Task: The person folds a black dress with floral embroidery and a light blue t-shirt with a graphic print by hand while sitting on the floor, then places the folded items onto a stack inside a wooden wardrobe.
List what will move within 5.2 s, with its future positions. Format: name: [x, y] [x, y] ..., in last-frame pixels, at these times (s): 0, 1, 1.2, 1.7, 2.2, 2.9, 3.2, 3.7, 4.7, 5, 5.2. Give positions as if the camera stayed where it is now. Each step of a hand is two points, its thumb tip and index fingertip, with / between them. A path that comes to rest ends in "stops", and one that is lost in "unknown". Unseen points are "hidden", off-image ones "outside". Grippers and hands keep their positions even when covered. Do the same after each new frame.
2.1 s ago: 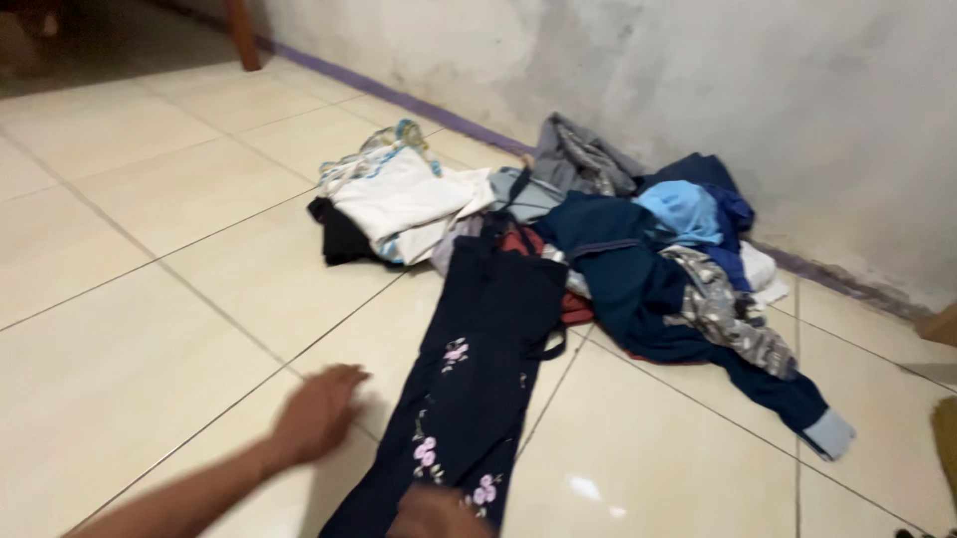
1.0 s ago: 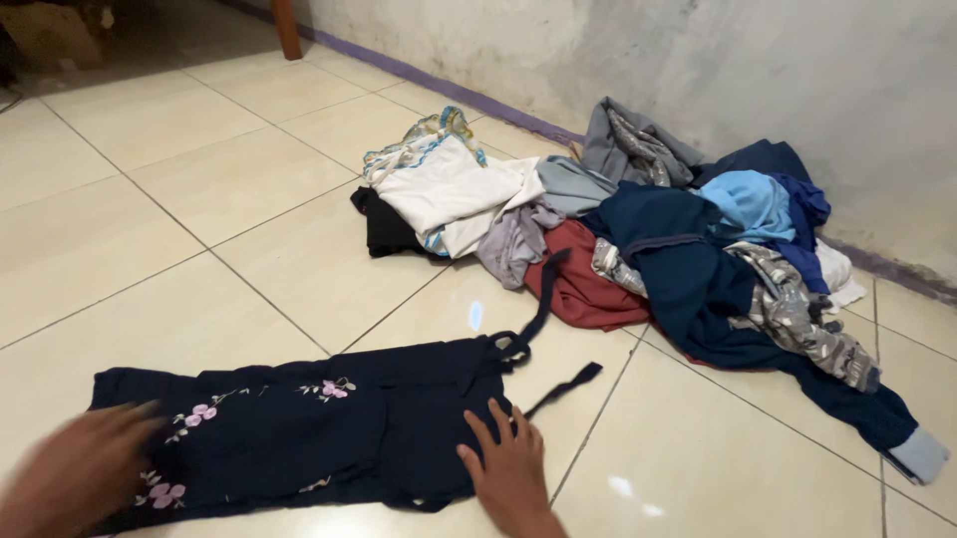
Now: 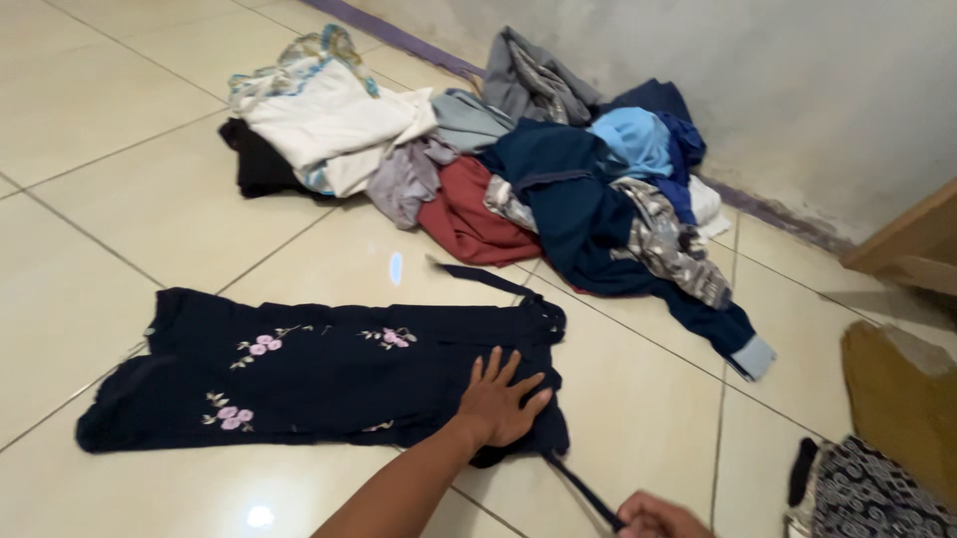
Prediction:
black dress with pink floral embroidery: [336, 374] [367, 382] [367, 382] [373, 388] [375, 373] [383, 373] [377, 375] [375, 377] [402, 382] [389, 378] [383, 381]
left hand: [547, 396]/[539, 375] [486, 392]/[487, 344] [504, 419]/[494, 361] [503, 414]/[494, 363] [502, 412]/[495, 356] [418, 414]/[415, 391] [381, 390]/[365, 366] [359, 339]/[349, 340] [384, 386]/[355, 401] [318, 329]/[318, 338] [295, 332]/[307, 342]
right hand: [623, 532]/[621, 523] [510, 355]/[528, 334] [525, 333]/[543, 308] [523, 307]/[515, 296] [511, 359]/[500, 338] [500, 367]/[519, 331] [440, 385]/[450, 352] [406, 330]/[418, 309] [549, 343]/[556, 349] [478, 309]/[479, 297] [462, 316]/[453, 305]

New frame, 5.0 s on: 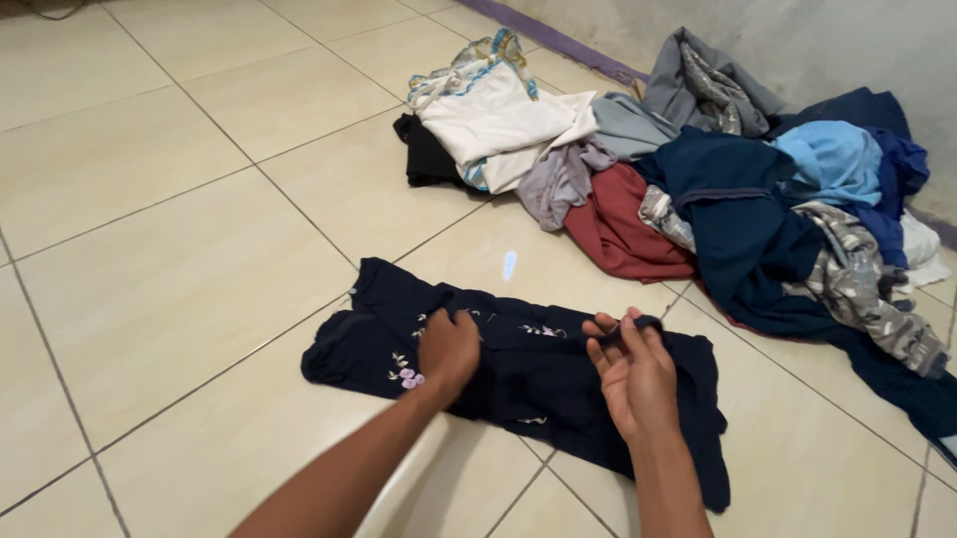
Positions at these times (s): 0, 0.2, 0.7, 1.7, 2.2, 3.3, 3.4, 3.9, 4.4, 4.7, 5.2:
black dress with pink floral embroidery: [523, 371] [518, 372] [526, 379] [536, 382] [542, 385] [627, 415] [632, 412] stops
left hand: [463, 311]/[460, 320] [444, 311]/[451, 321] [511, 313]/[515, 289] [407, 325]/[343, 322] [417, 298]/[393, 267] [595, 408]/[592, 352] [598, 408]/[600, 353] [605, 411]/[607, 364] [625, 394]/[627, 352] [635, 391]/[624, 345] [634, 398]/[618, 350]
right hand: [627, 319]/[626, 307] [608, 324]/[598, 311] [565, 324]/[545, 313] [489, 363]/[526, 332] [494, 366]/[527, 336] [696, 431]/[694, 416] [707, 437]/[718, 409] [731, 409]/[779, 395] [627, 378]/[639, 347] [670, 379]/[682, 346] [670, 406]/[691, 374]

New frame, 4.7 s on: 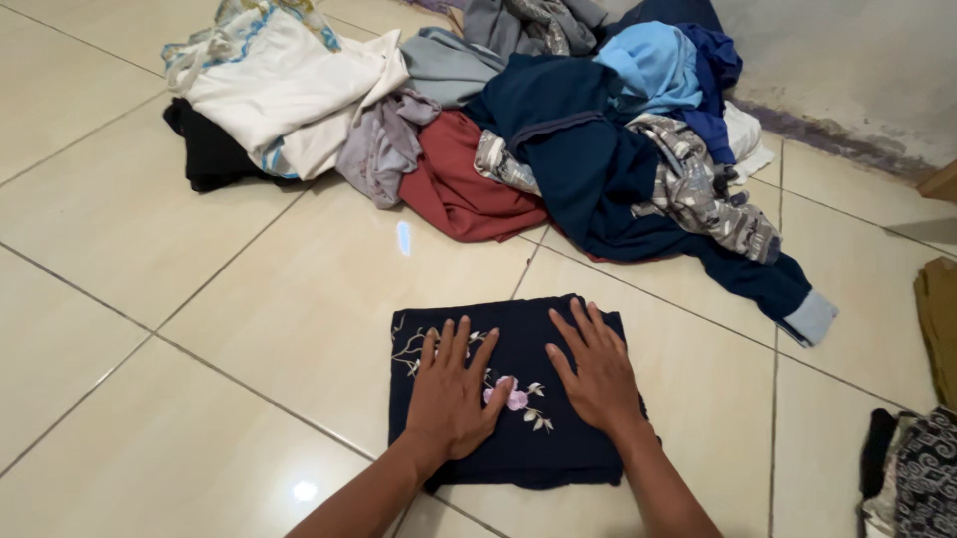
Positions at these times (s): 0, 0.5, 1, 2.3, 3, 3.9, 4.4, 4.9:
black dress with pink floral embroidery: [513, 392] [522, 398] [679, 429] [718, 461] [675, 457] outside outside outside
left hand: [508, 380]/[489, 328] [510, 386]/[484, 334] [609, 474]/[605, 438] [620, 445]/[596, 448] [604, 402]/[562, 404] outside/[943, 431] outside [684, 454]/[678, 385]
right hand: [545, 350]/[551, 309] [550, 382]/[565, 339] [613, 426]/[642, 387] [730, 514]/[813, 519] [737, 479]/[766, 485] outside outside [898, 496]/[954, 478]

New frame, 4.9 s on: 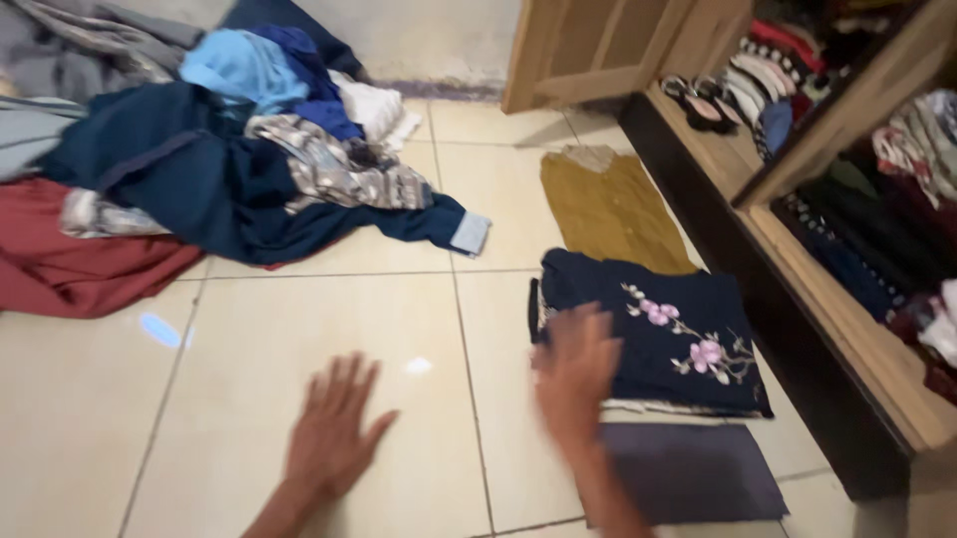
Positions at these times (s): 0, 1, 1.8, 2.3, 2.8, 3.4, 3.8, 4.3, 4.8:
light blue t-shirt with graphic print: [242, 69] [242, 69] [242, 69] [242, 69] [242, 69] [242, 69] [242, 69] [242, 69] [220, 85]
left hand: [394, 413]/[373, 357] [244, 409]/[207, 362] [229, 356]/[204, 323] [246, 351]/[219, 319] [241, 344]/[209, 307] [221, 317]/[188, 288] [231, 310]/[202, 290] [260, 309]/[216, 276] [252, 308]/[211, 273]
right hand: [538, 352]/[558, 320] [355, 399]/[381, 346] [312, 363]/[332, 313] [310, 356]/[333, 308] [321, 347]/[334, 304] [334, 348]/[344, 309] [325, 332]/[338, 299] [215, 144]/[215, 123] [204, 169]/[227, 176]

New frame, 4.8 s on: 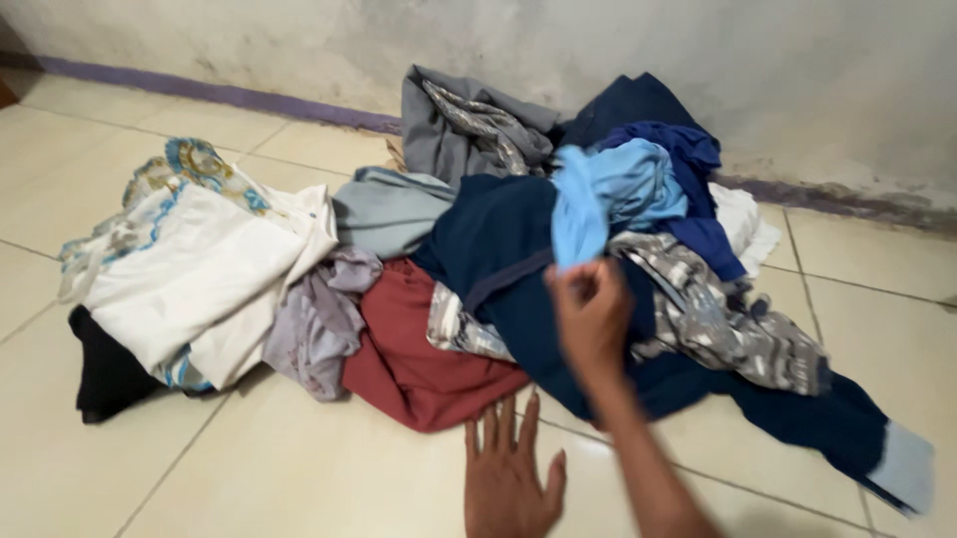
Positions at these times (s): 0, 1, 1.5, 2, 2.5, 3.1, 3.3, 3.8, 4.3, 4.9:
light blue t-shirt with graphic print: [610, 194] [576, 431] [550, 478] outside outside outside outside outside outside hidden
left hand: [562, 457]/[527, 396] outside/[504, 492] outside outside [348, 515]/[365, 517] outside outside outside outside unknown
right hand: [557, 279]/[575, 290] outside outside outside outside outside outside outside outside outside

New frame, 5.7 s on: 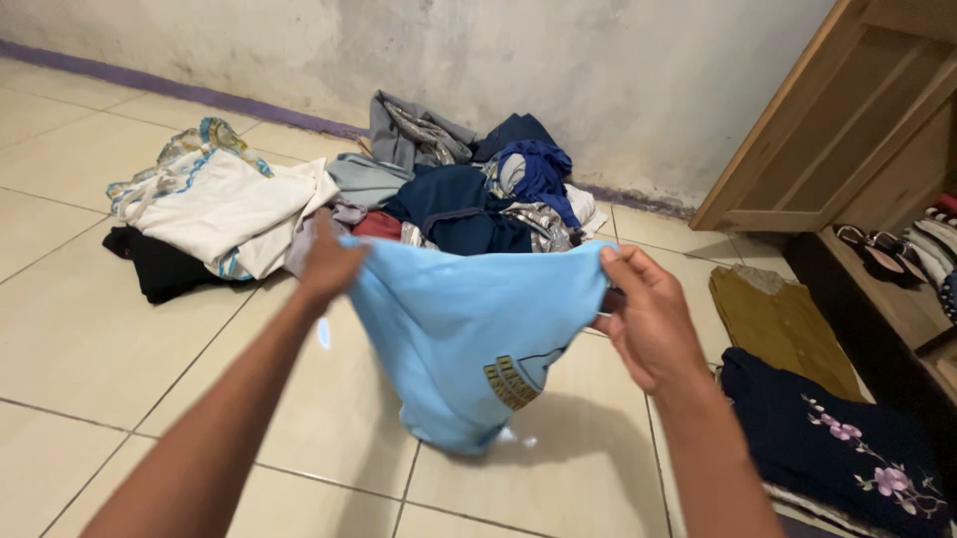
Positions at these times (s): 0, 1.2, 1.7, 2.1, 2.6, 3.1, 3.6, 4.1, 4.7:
light blue t-shirt with graphic print: [471, 329] [449, 373] [481, 362] [450, 424] [457, 424] [467, 421] [462, 396] [468, 366] [471, 399]
left hand: [360, 239]/[339, 220] [453, 247]/[460, 261] [428, 243]/[418, 248] [432, 329]/[437, 326] [460, 447]/[473, 426] [504, 363]/[470, 342] [523, 218]/[521, 257] [515, 257]/[501, 181] [551, 287]/[540, 218]
right hand: [609, 255]/[601, 266] [496, 337]/[525, 331] [611, 291]/[597, 298] [515, 398]/[543, 383] [553, 397]/[557, 390] [537, 335]/[531, 345] [580, 297]/[586, 305] [584, 307]/[581, 302] [477, 381]/[473, 352]

